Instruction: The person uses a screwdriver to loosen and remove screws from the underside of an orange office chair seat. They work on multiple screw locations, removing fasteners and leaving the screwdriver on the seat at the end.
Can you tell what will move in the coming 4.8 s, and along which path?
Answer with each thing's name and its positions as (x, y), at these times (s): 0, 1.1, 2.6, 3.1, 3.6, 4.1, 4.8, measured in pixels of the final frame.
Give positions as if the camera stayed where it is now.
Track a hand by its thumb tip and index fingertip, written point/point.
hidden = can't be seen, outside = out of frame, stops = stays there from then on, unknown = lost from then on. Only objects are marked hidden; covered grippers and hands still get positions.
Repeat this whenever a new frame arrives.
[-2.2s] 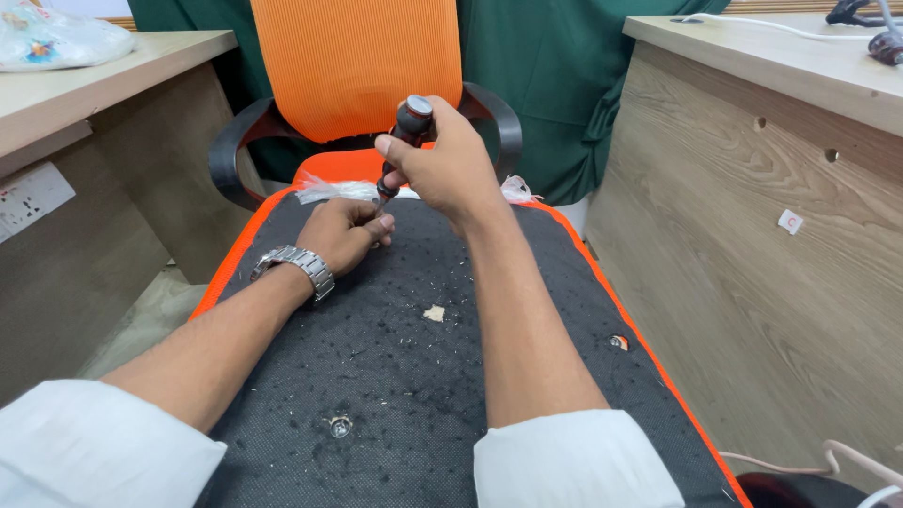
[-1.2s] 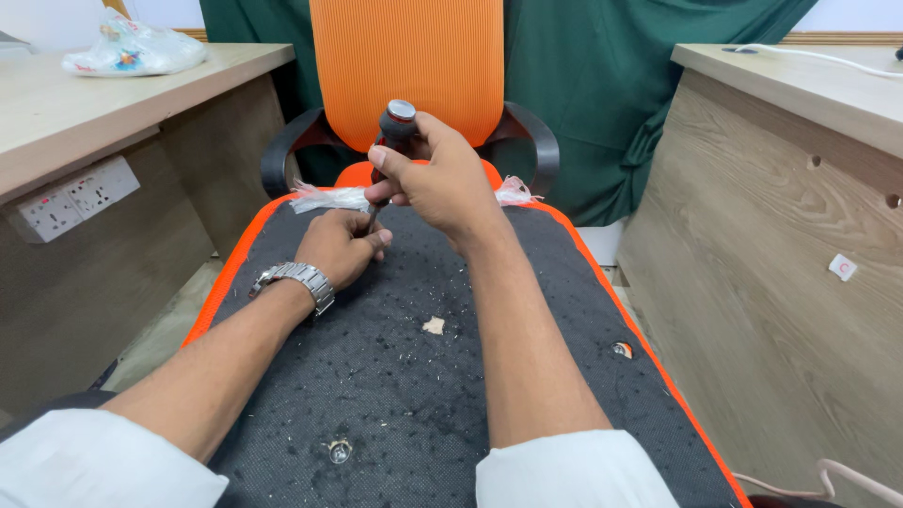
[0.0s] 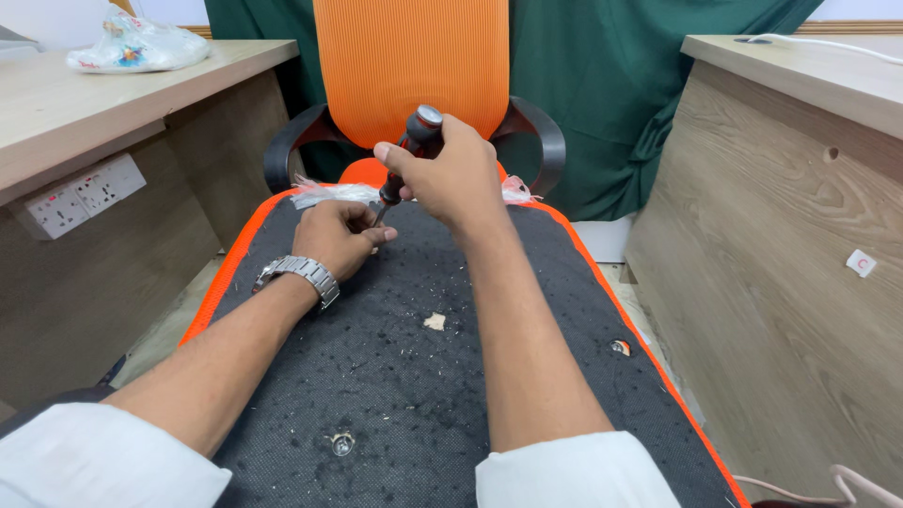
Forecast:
right hand: (384, 152)/(412, 153) (384, 150)/(405, 144) (390, 154)/(404, 143) (397, 155)/(402, 118) (401, 160)/(407, 125) (390, 158)/(407, 135) (386, 162)/(401, 145)

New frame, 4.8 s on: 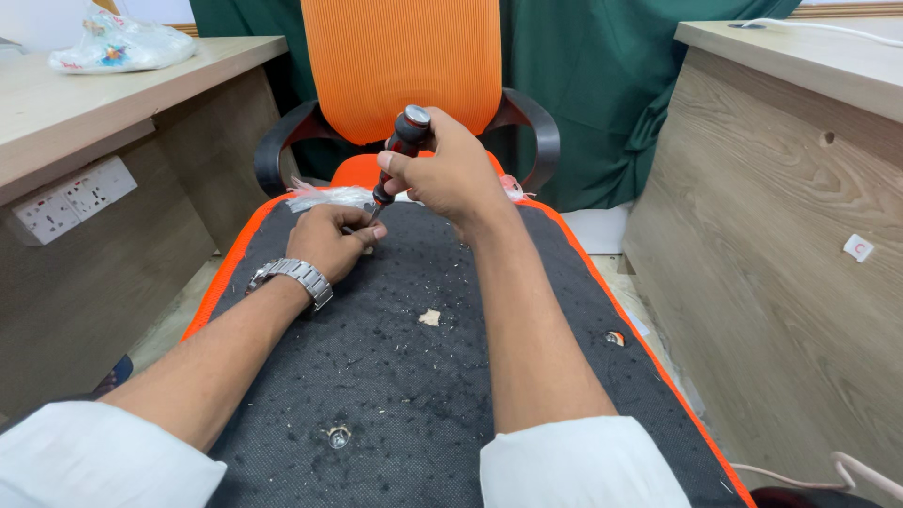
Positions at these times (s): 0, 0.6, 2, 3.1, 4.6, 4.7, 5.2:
right hand: (381, 157)/(395, 140) (374, 145)/(389, 139) (379, 155)/(405, 145) (373, 155)/(414, 155) (369, 159)/(398, 143) (377, 149)/(386, 110) (383, 157)/(386, 118)

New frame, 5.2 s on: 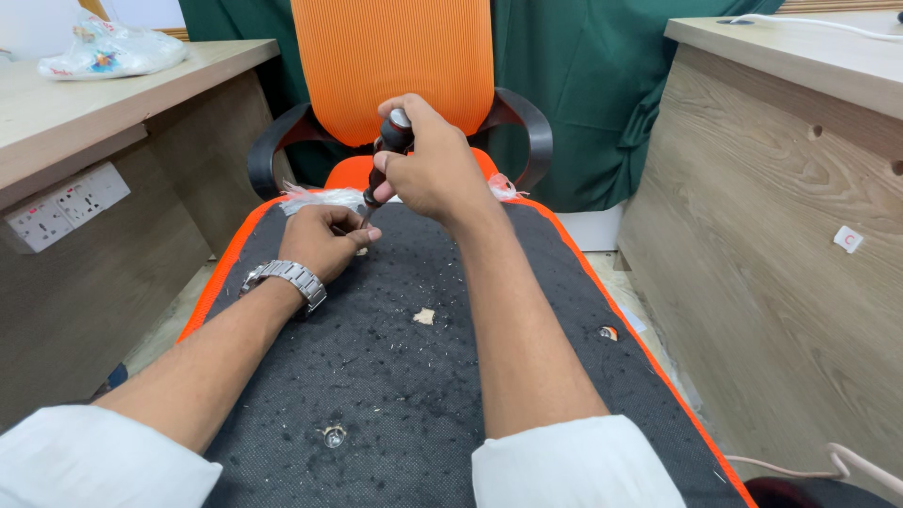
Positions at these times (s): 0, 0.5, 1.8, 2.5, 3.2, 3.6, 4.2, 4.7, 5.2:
right hand: (377, 158)/(380, 119) (373, 152)/(391, 125) (366, 154)/(381, 136) (364, 149)/(401, 153) (375, 165)/(383, 132) (362, 155)/(389, 142) (383, 154)/(382, 109) (381, 150)/(401, 128) (366, 143)/(382, 128)

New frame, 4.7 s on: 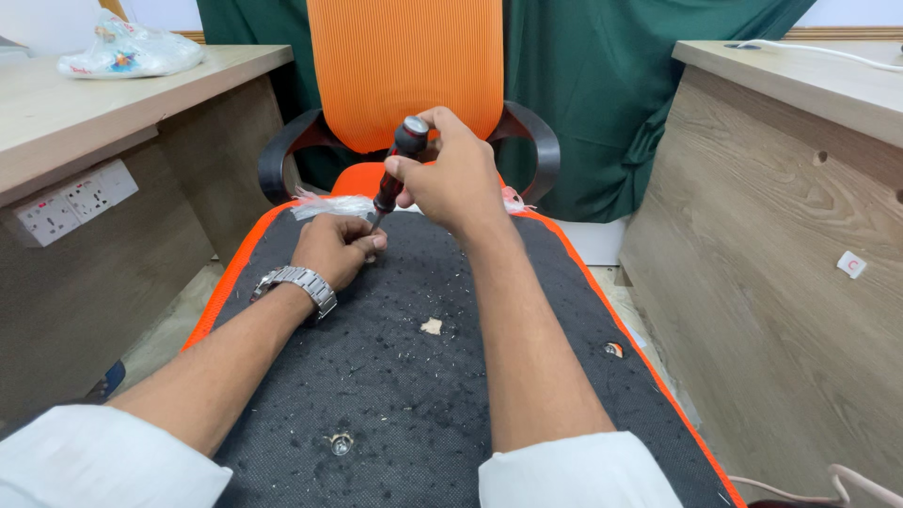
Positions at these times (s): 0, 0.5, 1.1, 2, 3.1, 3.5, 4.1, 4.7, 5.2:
black and red screwdriver: (394, 176) (395, 177) (405, 184) (413, 181) (399, 175) stops
left hand: (383, 240)/(380, 242) (384, 241)/(379, 236) (384, 244)/(379, 243) (380, 243)/(376, 241) (384, 229)/(391, 228) (384, 229)/(390, 227) (389, 230)/(389, 233) stops
right hand: (391, 161)/(411, 140) (377, 155)/(393, 140) (383, 158)/(416, 171) (399, 175)/(424, 182) (387, 181)/(394, 156) (384, 176)/(396, 158) (392, 173)/(398, 151) (391, 165)/(410, 159) (400, 168)/(413, 134)

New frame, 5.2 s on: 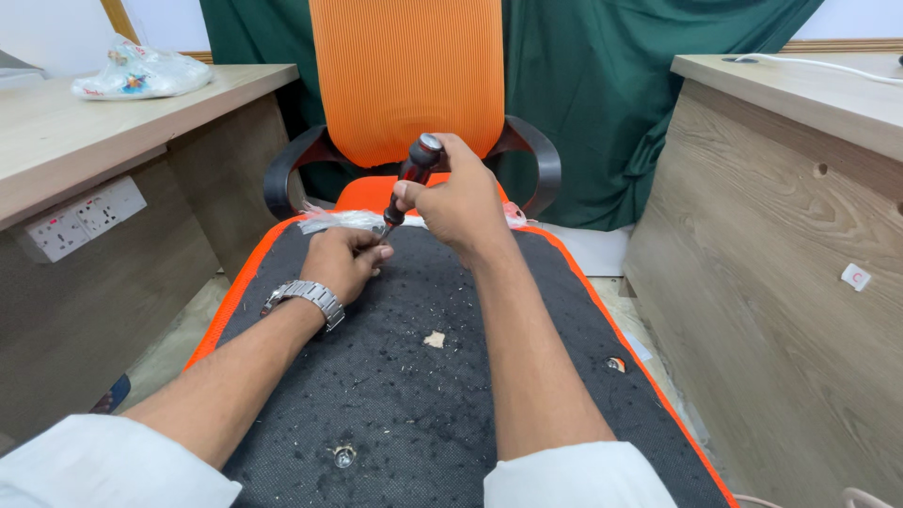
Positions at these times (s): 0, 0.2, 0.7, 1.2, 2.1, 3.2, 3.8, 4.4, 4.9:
black and red screwdriver: (405, 190) (396, 187) (403, 183) (404, 181) (406, 182) (387, 185) (401, 187) (393, 182) (384, 183)
left hand: (389, 249)/(386, 249) (383, 252)/(383, 250) (389, 255)/(379, 251) (388, 254)/(376, 252) (378, 245)/(378, 238) (383, 247)/(372, 244) (374, 251)/(366, 248) (374, 246)/(366, 248) (377, 249)/(364, 255)
right hand: (403, 188)/(415, 154) (396, 180)/(406, 149) (386, 164)/(410, 159) (383, 180)/(399, 163) (396, 197)/(394, 175) (365, 204)/(386, 197) (380, 201)/(397, 190) (376, 187)/(390, 163) (372, 193)/(371, 172)

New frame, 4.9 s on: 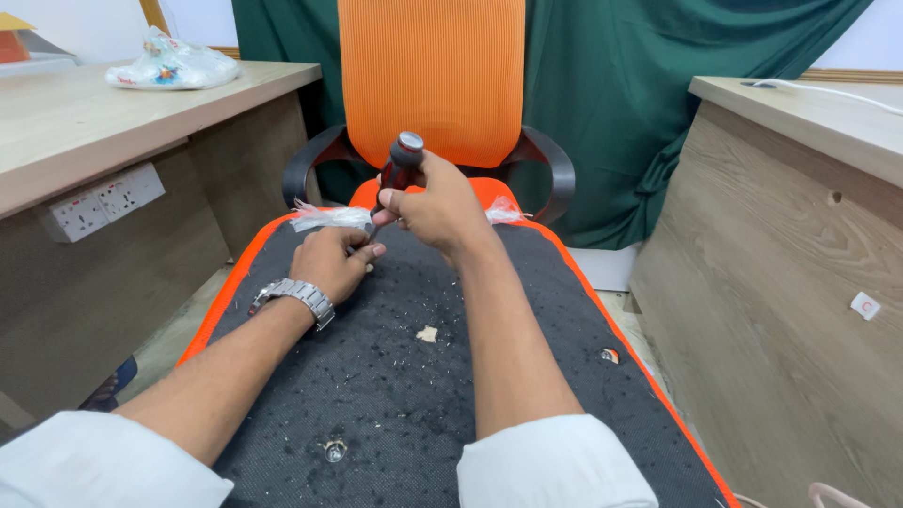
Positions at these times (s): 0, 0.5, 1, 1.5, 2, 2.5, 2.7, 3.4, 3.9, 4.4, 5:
right hand: (379, 194)/(379, 173) (382, 195)/(385, 174) (390, 199)/(392, 174) (379, 188)/(393, 177) (397, 199)/(402, 168) (376, 186)/(383, 160) (370, 187)/(402, 183) (383, 198)/(386, 170) (384, 204)/(396, 181) (385, 197)/(395, 171) (376, 190)/(398, 197)

